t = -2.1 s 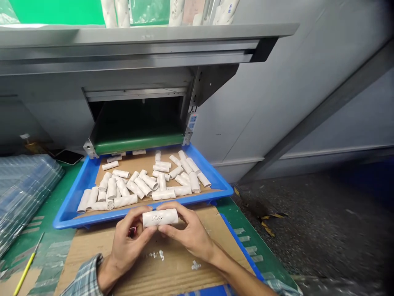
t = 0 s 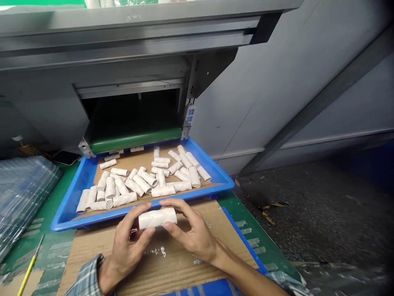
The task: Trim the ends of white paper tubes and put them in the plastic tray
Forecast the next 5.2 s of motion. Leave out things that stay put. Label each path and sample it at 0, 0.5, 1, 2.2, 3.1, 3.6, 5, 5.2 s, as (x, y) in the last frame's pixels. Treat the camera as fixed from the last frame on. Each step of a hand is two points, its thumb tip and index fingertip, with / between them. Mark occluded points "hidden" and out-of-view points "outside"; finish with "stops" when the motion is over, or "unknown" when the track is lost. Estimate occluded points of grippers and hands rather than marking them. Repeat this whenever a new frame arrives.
white paper tube: (158, 218) (157, 218) (155, 222) (160, 220) (160, 218) (162, 219) (166, 223) (166, 224)
pink craft knife: (134, 231) (132, 231) (139, 235) (124, 229) (125, 231) (127, 233) (137, 239) (138, 240)
left hand: (151, 226)/(150, 207) (147, 224)/(146, 207) (156, 230)/(149, 214) (162, 227)/(147, 226) (156, 225)/(149, 227) (161, 227)/(151, 229) (164, 231)/(160, 236) (165, 236)/(159, 240)
right hand: (165, 225)/(159, 204) (164, 225)/(161, 207) (155, 233)/(152, 212) (164, 224)/(157, 211) (169, 224)/(157, 211) (168, 219)/(157, 209) (168, 221)/(164, 213) (167, 221)/(164, 212)

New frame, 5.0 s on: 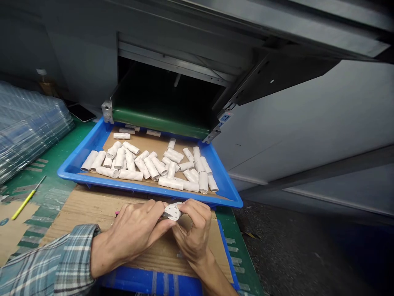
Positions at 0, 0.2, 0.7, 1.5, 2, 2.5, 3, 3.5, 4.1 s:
pink craft knife: (139, 215) (141, 216) (146, 202) hidden hidden (134, 204) (150, 222) (150, 241) (136, 206)
left hand: (170, 219)/(160, 220) (171, 224)/(160, 224) (160, 207)/(169, 195) (161, 208)/(176, 197) (160, 207)/(175, 195) (158, 206)/(174, 195) (173, 222)/(183, 206) (168, 229)/(179, 223) (171, 220)/(155, 211)
right hand: (175, 210)/(179, 204) (174, 211)/(180, 202) (173, 212)/(178, 194) (177, 209)/(180, 199) (178, 208)/(180, 199) (177, 208)/(177, 200) (169, 216)/(185, 190) (190, 206)/(174, 184) (171, 210)/(171, 197)

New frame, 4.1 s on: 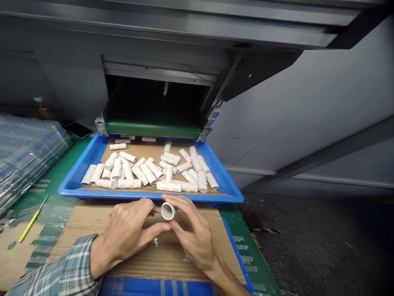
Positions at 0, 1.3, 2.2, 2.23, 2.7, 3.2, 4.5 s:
white paper tube: (168, 211) (174, 210) outside outside hidden hidden hidden
pink craft knife: (132, 215) (151, 229) outside outside outside outside (141, 204)
left hand: (167, 224)/(152, 217) (170, 232)/(166, 203) outside outside unknown
right hand: (168, 214)/(164, 201) (181, 201)/(177, 189) unknown

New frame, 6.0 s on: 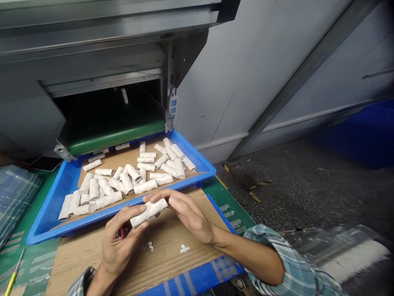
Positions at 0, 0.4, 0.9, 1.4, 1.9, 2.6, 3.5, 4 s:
white paper tube: (148, 213) (148, 213) (147, 213) (148, 213) (149, 215) (147, 214) (157, 207) (158, 208)
pink craft knife: (122, 233) (122, 233) (120, 231) (121, 231) (122, 234) (121, 232) (111, 230) (111, 232)
left hand: (145, 222)/(143, 210) (145, 222)/(143, 210) (145, 221)/(141, 210) (145, 221)/(142, 209) (146, 224)/(143, 211) (144, 222)/(142, 209) (152, 216)/(145, 196) (153, 217)/(146, 197)
right hand: (170, 195)/(152, 204) (164, 209)/(150, 204) (165, 211)/(147, 201) (165, 211)/(148, 204) (166, 210)/(151, 206) (162, 216)/(149, 204) (167, 210)/(156, 202) (166, 212)/(156, 203)

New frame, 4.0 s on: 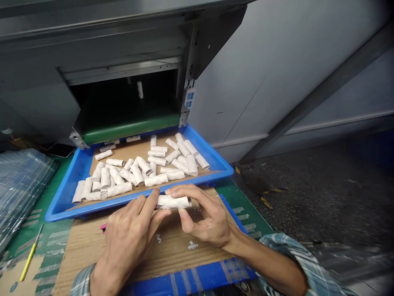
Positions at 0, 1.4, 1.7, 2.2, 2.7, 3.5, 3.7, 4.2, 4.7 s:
white paper tube: (172, 202) (163, 199) (163, 202) (163, 204) (166, 206) (164, 218) (163, 219) (163, 216) (163, 213)
pink craft knife: (123, 220) (137, 213) (135, 214) (134, 215) (135, 210) (123, 221) stops
left hand: (166, 210)/(158, 190) (155, 202)/(154, 192) (152, 202)/(155, 193) (151, 201)/(153, 195) (148, 207)/(149, 213) (171, 226)/(148, 222) (171, 227)/(148, 223) (166, 223)/(148, 220) (162, 219)/(149, 220)
right hand: (180, 207)/(172, 197) (171, 213)/(166, 187) (173, 210)/(166, 190) (172, 210)/(167, 192) (165, 214)/(158, 198) (170, 227)/(152, 207) (169, 227)/(152, 207) (168, 222)/(151, 204) (167, 218)/(156, 205)

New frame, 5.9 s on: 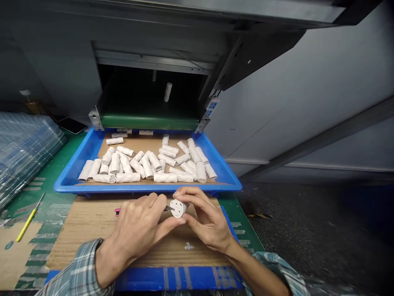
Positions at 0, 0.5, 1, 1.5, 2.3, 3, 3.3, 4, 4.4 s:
pink craft knife: (139, 210) (142, 213) (142, 211) (143, 214) (148, 210) (147, 211) (147, 211) (139, 211) (135, 218)
left hand: (182, 216)/(161, 214) (181, 215)/(163, 216) (183, 217)/(162, 218) (184, 218)/(165, 221) (170, 210)/(183, 195) (168, 209)/(184, 197) (168, 209)/(183, 197) (168, 208)/(178, 194) (171, 211)/(176, 193)
right hand: (183, 214)/(175, 197) (181, 214)/(182, 204) (181, 215)/(184, 206) (179, 216)/(182, 205) (182, 212)/(187, 202) (181, 214)/(187, 203) (183, 213)/(187, 203) (184, 210)/(185, 202) (185, 204)/(185, 203)

